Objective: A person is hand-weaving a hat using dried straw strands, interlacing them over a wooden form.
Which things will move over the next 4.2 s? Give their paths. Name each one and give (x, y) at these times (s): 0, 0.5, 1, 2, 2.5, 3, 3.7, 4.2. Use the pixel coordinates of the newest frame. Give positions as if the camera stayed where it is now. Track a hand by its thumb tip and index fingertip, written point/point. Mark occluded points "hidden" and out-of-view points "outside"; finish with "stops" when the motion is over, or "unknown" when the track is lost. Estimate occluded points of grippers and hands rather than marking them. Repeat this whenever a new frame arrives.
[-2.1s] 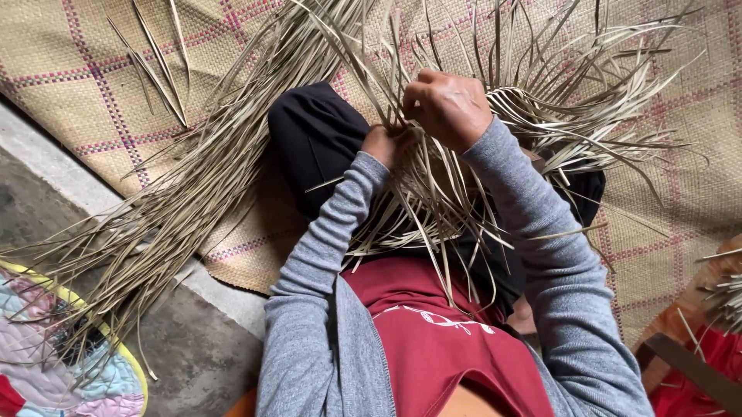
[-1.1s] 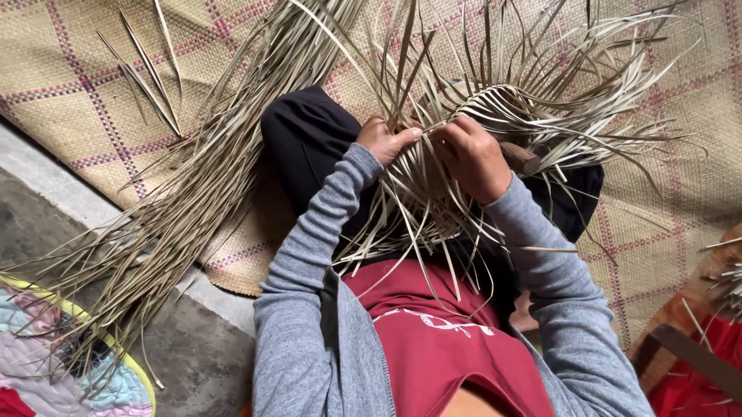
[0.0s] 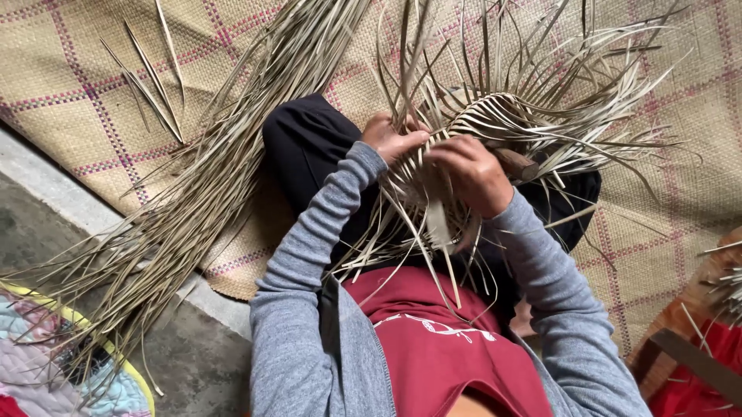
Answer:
partly woven straw hat on wooden form: (435, 145) (435, 160) stops
right hand: (436, 158)/(426, 154) (438, 133)/(438, 135) (423, 128)/(435, 124) (444, 140)/(443, 143) (435, 82)/(451, 95) (436, 143)/(447, 141) (456, 129)/(453, 126) (436, 96)/(443, 100)

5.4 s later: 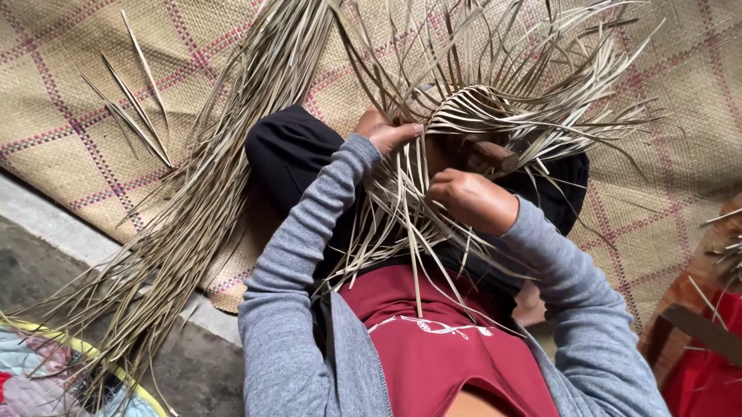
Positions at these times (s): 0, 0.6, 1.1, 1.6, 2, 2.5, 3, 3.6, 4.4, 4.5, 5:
partly woven straw hat on wooden form: (427, 148) (424, 149) (439, 144) (439, 142) (427, 144) (430, 140) (425, 146) (431, 134) (438, 139) (436, 140) (429, 149)
left hand: (425, 129)/(414, 124) (430, 133)/(424, 123) (432, 123)/(417, 132) (433, 127)/(414, 132) (416, 121)/(390, 135) (388, 141)/(379, 145) (377, 144)/(369, 133) (379, 144)/(383, 155) (431, 129)/(416, 121) (428, 132)/(416, 120) (438, 126)/(418, 115)
right hand: (440, 201)/(438, 202) (446, 130)/(452, 133) (474, 23)/(487, 51) unknown

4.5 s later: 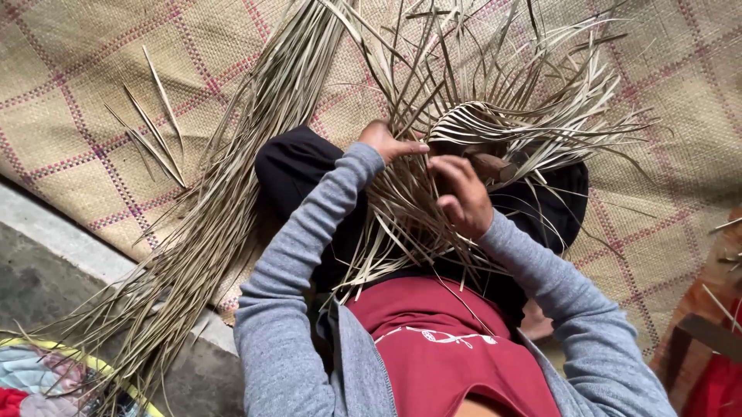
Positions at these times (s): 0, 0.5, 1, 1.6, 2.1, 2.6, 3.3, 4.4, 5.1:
partly woven straw hat on wooden form: (425, 156) (420, 165) (430, 155) (431, 162) (418, 164) (421, 168) (443, 145) (442, 149) (450, 145)
left hand: (419, 149)/(408, 138) (430, 143)/(411, 134) (427, 141)/(405, 140) (419, 154)/(405, 144) (360, 168)/(352, 142) (371, 175)/(370, 176) (366, 176)/(368, 173) (375, 175)/(374, 174) (365, 173)/(365, 177)
right hand: (436, 204)/(430, 160) (422, 153)/(423, 123) (361, 195)/(361, 195) (353, 211)/(356, 214) (348, 213)/(347, 210) (345, 215)/(343, 214) (378, 168)/(385, 163) (376, 164)/(386, 161) (399, 185)/(393, 161)

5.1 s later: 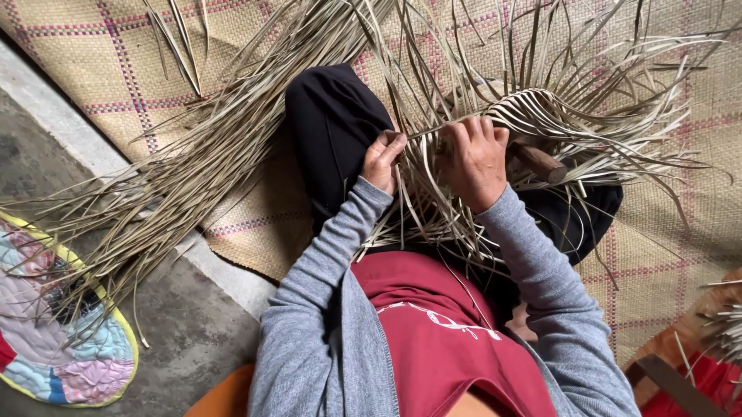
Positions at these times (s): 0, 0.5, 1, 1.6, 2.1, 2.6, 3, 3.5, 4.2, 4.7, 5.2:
partly woven straw hat on wooden form: (504, 130) (456, 162) (483, 125) (494, 126) (454, 166) (450, 167) (449, 170) (448, 170) (449, 167) (449, 167) (450, 157)
left hand: (401, 134)/(399, 139) (405, 135)/(407, 140) (405, 143)/(409, 137) (411, 141)/(414, 135) (405, 138)/(408, 134) (416, 139)/(416, 128) (412, 140)/(414, 133) (420, 135)/(418, 142) (415, 134)/(414, 144) (419, 133)/(415, 146) (419, 143)/(422, 137)
right hand: (437, 157)/(443, 130) (431, 129)/(431, 126) (411, 129)/(409, 126) (419, 131)/(417, 135) (420, 128)/(421, 134) (417, 118)/(421, 119) (417, 134)/(421, 131) (427, 153)/(420, 148) (426, 124)/(433, 120) (431, 143)/(431, 142) (428, 120)/(430, 117)

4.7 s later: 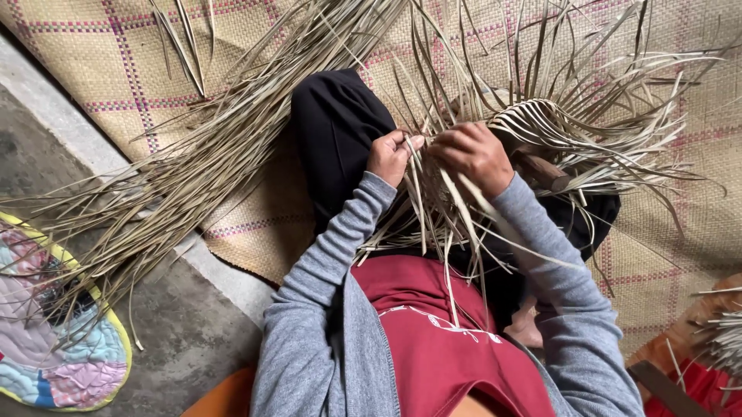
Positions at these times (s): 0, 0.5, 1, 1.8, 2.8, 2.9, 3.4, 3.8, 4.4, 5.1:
partly woven straw hat on wooden form: (450, 174) (451, 164) (452, 171) (450, 167) (451, 167) (451, 167) (457, 160) (452, 170) (455, 163) (456, 161)
left hand: (420, 139)/(416, 153) (420, 149)/(424, 143) (424, 139)/(421, 143) (423, 137)/(422, 136) (430, 140)/(422, 141) (431, 140)/(423, 140) (426, 136)/(425, 136) (430, 134)/(426, 130) (428, 129)/(428, 133) (435, 132)/(435, 127)
right hand: (434, 150)/(434, 148) (430, 127)/(433, 124) (432, 151)/(438, 149) (431, 139)/(441, 137) (442, 146)/(447, 133) (444, 144)/(443, 138) (444, 93)/(456, 73) (439, 146)/(439, 147) (453, 125)/(445, 124) (453, 133)/(450, 131)

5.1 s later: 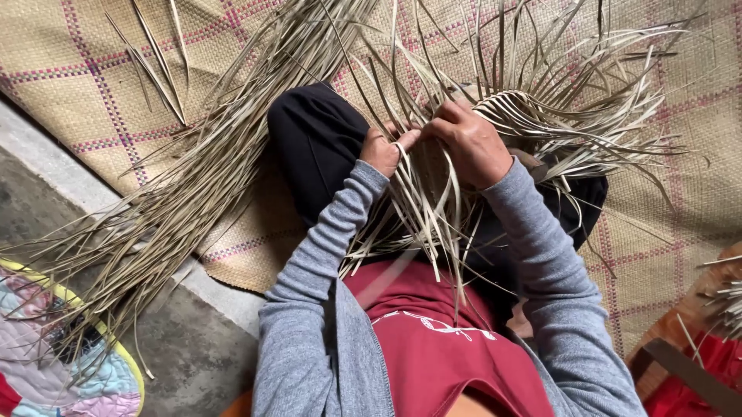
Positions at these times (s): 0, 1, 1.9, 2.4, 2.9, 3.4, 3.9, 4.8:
left hand: (418, 136)/(417, 130) (409, 141)/(407, 136) (412, 131)/(412, 130) (395, 148)/(414, 127) (420, 135)/(418, 130) stops
right hand: (433, 135)/(430, 134) (424, 130)/(425, 124) (419, 126)/(418, 127) (418, 111)/(420, 102) (433, 136)/(429, 142) (438, 148)/(434, 142) (443, 139)/(438, 136) (429, 118)/(442, 106)

